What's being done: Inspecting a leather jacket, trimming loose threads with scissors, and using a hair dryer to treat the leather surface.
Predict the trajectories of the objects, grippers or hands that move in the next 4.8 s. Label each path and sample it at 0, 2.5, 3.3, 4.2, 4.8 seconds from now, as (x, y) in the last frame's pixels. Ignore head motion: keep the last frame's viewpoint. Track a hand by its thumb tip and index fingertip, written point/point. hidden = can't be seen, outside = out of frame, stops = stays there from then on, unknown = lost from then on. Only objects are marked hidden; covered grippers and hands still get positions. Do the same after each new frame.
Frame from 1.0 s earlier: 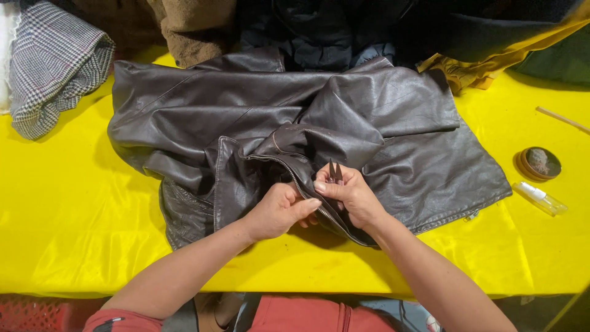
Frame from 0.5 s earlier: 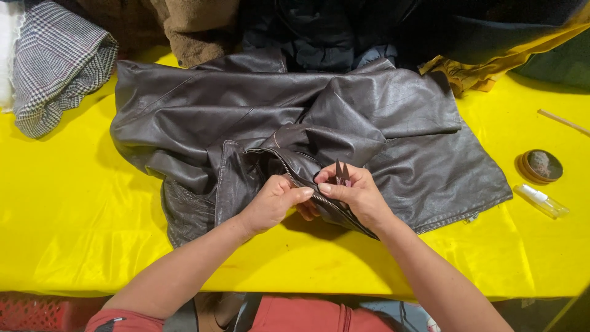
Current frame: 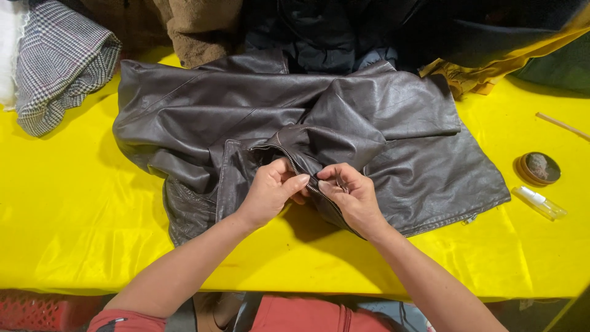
dark brown leather jacket: (301, 143) (285, 139) (293, 148) (308, 145) (305, 150)
small metal thread snips: (340, 184) (327, 206) (324, 206) (327, 205) (328, 202)
light blue hair dryer: hidden outside (100, 174) (234, 188) (246, 223)
right hand: (320, 185)/(320, 175) (311, 206)/(311, 206) (307, 205)/(307, 208) (310, 208)/(306, 203) (313, 207)/(308, 205)

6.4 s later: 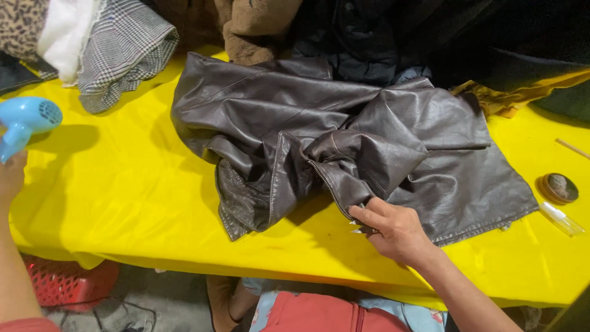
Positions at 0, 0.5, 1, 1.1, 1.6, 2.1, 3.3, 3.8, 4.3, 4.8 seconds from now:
dark brown leather jacket: (346, 146) (330, 141) (328, 143) (331, 147) (335, 140) (335, 137) (351, 137) (354, 138) (355, 137) (361, 137)
small metal thread snips: (367, 230) (364, 239) (438, 220) (425, 208) (386, 146) (397, 233) (392, 202) (385, 208) (379, 213) (383, 208)
right hand: (375, 228)/(352, 210) (356, 237)/(352, 213) (416, 219)/(426, 194) (406, 208)/(418, 181) (380, 151)/(383, 126) (407, 233)/(402, 217) (368, 207)/(368, 196) (368, 217)/(369, 218) (361, 225)/(363, 220) (368, 230)/(366, 215)

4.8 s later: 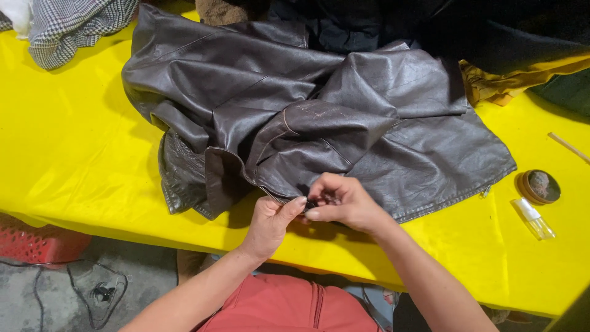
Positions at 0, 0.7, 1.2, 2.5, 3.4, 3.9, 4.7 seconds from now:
dark brown leather jacket: (302, 120) (303, 124) (303, 127) (292, 132) (292, 135) (294, 132) (295, 131)
small metal thread snips: (329, 198) (314, 195) (317, 193) (516, 256) stops
small clear spray bottle with white top: (534, 219) (534, 219) (534, 219) (533, 220) (540, 222) (357, 217) (356, 177)
left hand: (303, 200)/(309, 204) (283, 197)/(287, 196) (283, 200)/(288, 201) (284, 193)/(275, 204) (307, 193)/(307, 199) (307, 215)/(312, 210) (300, 216)/(306, 212)
right hand: (306, 220)/(308, 204) (289, 208)/(294, 200) (296, 194)/(300, 196) (530, 223)/(544, 218) (534, 227)/(536, 224) (357, 229)/(354, 190) (342, 186)/(351, 154)

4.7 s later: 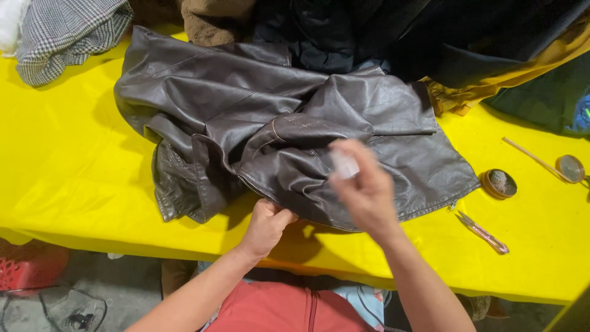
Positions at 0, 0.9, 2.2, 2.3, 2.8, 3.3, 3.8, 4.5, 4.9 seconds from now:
small clear spray bottle with white top: (345, 165) (432, 172) (383, 154) (382, 154) (385, 139) (374, 118) (406, 112) (425, 150) (414, 134)
left hand: (293, 215)/(298, 211) (297, 219)/(304, 207) (332, 246)/(318, 251) (332, 185)/(331, 180) (256, 109)/(249, 98) (282, 172)/(273, 127) (281, 178)/(272, 128) (265, 154)/(257, 132) (328, 146)/(335, 129)
right hand: (332, 177)/(339, 147) (407, 182)/(419, 152) (369, 162)/(380, 159) (368, 163)/(378, 158) (380, 145)/(387, 143) (357, 127)/(374, 81) (380, 118)/(399, 88) (414, 155)/(428, 136) (402, 140)/(411, 121)

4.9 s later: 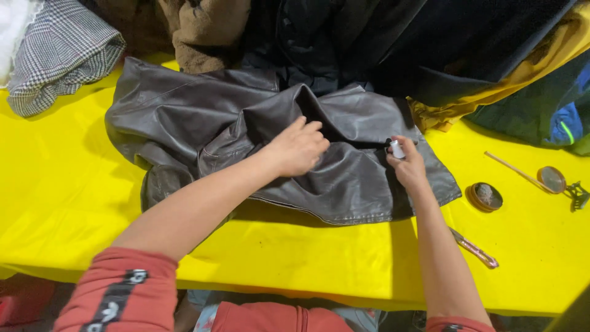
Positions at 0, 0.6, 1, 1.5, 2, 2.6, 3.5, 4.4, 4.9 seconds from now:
dark brown leather jacket: (275, 143) (271, 140) (269, 141) (267, 142) (266, 144) (266, 144) (269, 143) (262, 140) (267, 128)
small clear spray bottle with white top: (397, 150) (404, 136) (408, 147) (421, 148) (393, 92) (420, 158) (457, 145) (469, 200) (469, 200)
left hand: (317, 164)/(322, 147) (294, 174)/(274, 150) (290, 178)/(277, 150) (276, 130)/(272, 132) (286, 149)/(270, 109) (298, 173)/(283, 130) (291, 156)/(273, 123) (254, 190)/(257, 183) (223, 126)/(227, 123)
right hand: (388, 156)/(395, 137) (392, 141)/(401, 122) (399, 157)/(403, 131) (403, 152)/(414, 141) (380, 104)/(385, 99) (410, 161)/(419, 140) (446, 154)/(455, 131) (406, 205)/(421, 173) (449, 142)/(440, 122)

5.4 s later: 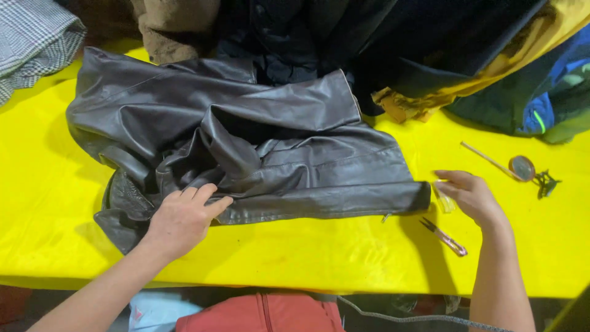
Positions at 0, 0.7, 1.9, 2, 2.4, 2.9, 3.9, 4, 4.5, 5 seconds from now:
dark brown leather jacket: (242, 148) (242, 156) (232, 150) (234, 148) (235, 150) (234, 149) (235, 156) (237, 157) (246, 164) (245, 173)
small grey polishing wad: (459, 178) (460, 175) (374, 165) (344, 160) (346, 158) (338, 183) (369, 196) (369, 195) (367, 194) (369, 189)
left hand: (204, 211)/(227, 197) (228, 266)/(232, 239) (273, 232)/(275, 173) (274, 233)/(276, 173) (273, 233)/(274, 173) (272, 233)/(272, 173) (271, 231)/(272, 173) (269, 232)/(272, 174) (252, 219)/(269, 177) (241, 215)/(251, 181)
right hand: (437, 186)/(434, 178) (456, 173)/(463, 182) (370, 165)/(369, 158) (345, 165)/(344, 157) (349, 160)/(346, 152) (346, 190)/(341, 182) (373, 202)/(376, 189) (375, 202)/(376, 189) (374, 197)/(373, 188) (375, 191)/(376, 183)

